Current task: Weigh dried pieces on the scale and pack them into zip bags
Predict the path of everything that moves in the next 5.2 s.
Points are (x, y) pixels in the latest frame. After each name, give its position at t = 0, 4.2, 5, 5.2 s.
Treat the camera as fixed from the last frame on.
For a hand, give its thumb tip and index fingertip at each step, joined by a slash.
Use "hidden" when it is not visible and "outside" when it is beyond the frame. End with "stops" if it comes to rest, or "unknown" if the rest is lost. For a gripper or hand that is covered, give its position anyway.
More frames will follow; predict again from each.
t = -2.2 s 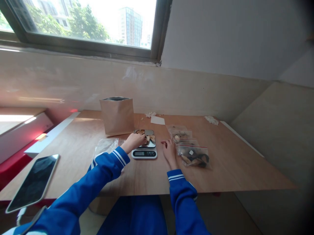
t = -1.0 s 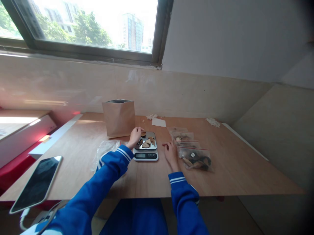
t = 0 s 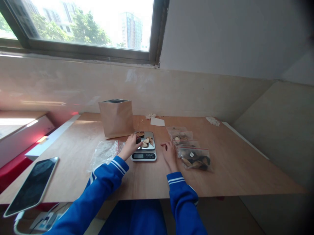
brown kraft paper pouch: (117, 119) hidden hidden (118, 127)

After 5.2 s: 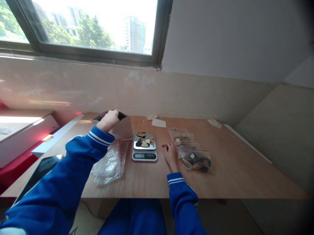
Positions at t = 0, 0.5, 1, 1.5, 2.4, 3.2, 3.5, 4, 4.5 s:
brown kraft paper pouch: (120, 127) (116, 122) stops
dark curled dried peel pieces: hidden (116, 100) (142, 131) (143, 125) (147, 131) (150, 135) (147, 135) stops
left hand: (123, 121)/(123, 119) (117, 101)/(120, 98) (147, 133)/(147, 133) (147, 125)/(146, 128) (146, 130)/(146, 132) (148, 132)/(148, 133) (139, 128)/(141, 128) (120, 158)/(116, 155) (120, 160)/(117, 162)

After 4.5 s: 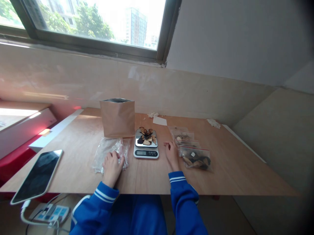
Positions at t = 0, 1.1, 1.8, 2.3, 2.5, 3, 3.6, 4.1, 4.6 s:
bunch of tan and dark dried peel pieces: (147, 140) (147, 140) (146, 140) (144, 137) (142, 137) (144, 138) (142, 138) (141, 137) (145, 139)
right hand: (168, 145)/(164, 144) (149, 130)/(144, 131) (151, 142)/(150, 135) (141, 136)/(143, 136) (142, 135)/(143, 136) (146, 131)/(146, 133) (145, 133)/(146, 134) (144, 136)/(143, 134) (146, 132)/(145, 133)

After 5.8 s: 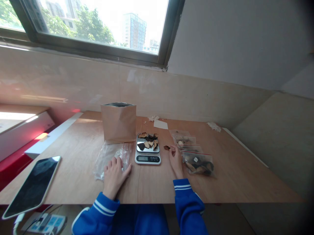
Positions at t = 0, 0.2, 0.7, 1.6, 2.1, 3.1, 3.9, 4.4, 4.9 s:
clear zip bag with red seal: (117, 155) (118, 155) (124, 159) (130, 150) (130, 147) (130, 146) (131, 147) stops
bunch of tan and dark dried peel pieces: (148, 144) (148, 144) (148, 144) (148, 144) (139, 145) (147, 145) (148, 141) (137, 142) (135, 145)
left hand: (128, 163)/(121, 165) (125, 164)/(122, 167) (125, 167)/(124, 174) (131, 147)/(129, 154) (131, 147)/(134, 147) (127, 149)/(129, 152) stops
right hand: (171, 149)/(170, 147) (174, 151)/(172, 148) (136, 159)/(135, 167) (160, 146)/(159, 145) (136, 145)/(137, 142) (145, 146)/(145, 141) (148, 142)/(144, 137) (137, 140)/(137, 135) (135, 141)/(135, 136)

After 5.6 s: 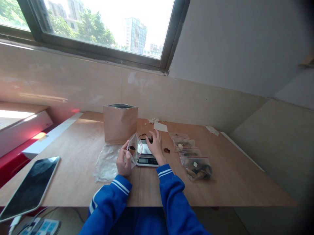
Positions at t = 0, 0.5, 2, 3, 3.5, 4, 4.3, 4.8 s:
clear zip bag with red seal: (133, 148) (133, 148) (134, 149) (134, 149) (133, 151) (129, 149) (130, 149) (133, 160)
bunch of tan and dark dried peel pieces: (132, 149) (132, 149) (134, 153) (134, 152) (134, 152) (129, 151) (131, 155) (134, 162)
dark curled dried peel pieces: (151, 139) (150, 140) (136, 154) hidden hidden hidden hidden hidden
curved dried peel strip: (143, 136) (143, 136) (143, 136) (143, 138) (135, 149) hidden hidden hidden
left hand: (128, 152)/(130, 156) (128, 152)/(129, 155) (127, 152)/(129, 155) (128, 151)/(130, 154) (127, 151)/(130, 154) (122, 153)/(126, 146) (126, 155)/(131, 154) (122, 153)/(121, 144)
right hand: (148, 137)/(149, 132) (152, 142)/(150, 139) (152, 145)/(149, 143) (144, 139)/(141, 137) (137, 142)/(133, 142) (128, 162)/(135, 145) (126, 164)/(135, 143) (141, 156)/(140, 143)

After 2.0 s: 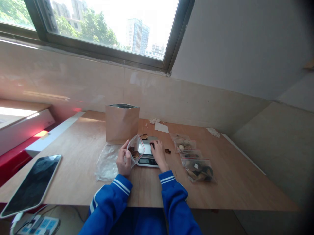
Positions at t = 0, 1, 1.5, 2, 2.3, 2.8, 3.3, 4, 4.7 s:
clear zip bag with red seal: (135, 149) (135, 149) (134, 151) (130, 149) (131, 149) (134, 160) (145, 160) (144, 162) (151, 165)
bunch of tan and dark dried peel pieces: (135, 153) (134, 152) (135, 152) (130, 151) (132, 156) (135, 163) (145, 163) (145, 166) (151, 169)
curved dried peel strip: (145, 136) (144, 138) (136, 149) hidden hidden hidden hidden hidden hidden
left hand: (128, 152)/(130, 155) (129, 151)/(130, 154) (128, 151)/(131, 154) (123, 153)/(127, 146) (127, 155)/(132, 154) (123, 153)/(122, 144) (131, 150)/(131, 152) (130, 149)/(130, 152) (139, 153)/(137, 160)
right hand: (152, 146)/(150, 144) (145, 139)/(142, 138) (138, 143)/(135, 143) (129, 163)/(136, 146) (127, 165)/(136, 143) (142, 157)/(141, 143) (155, 151)/(155, 142) (160, 154)/(151, 153) (170, 157)/(160, 162)

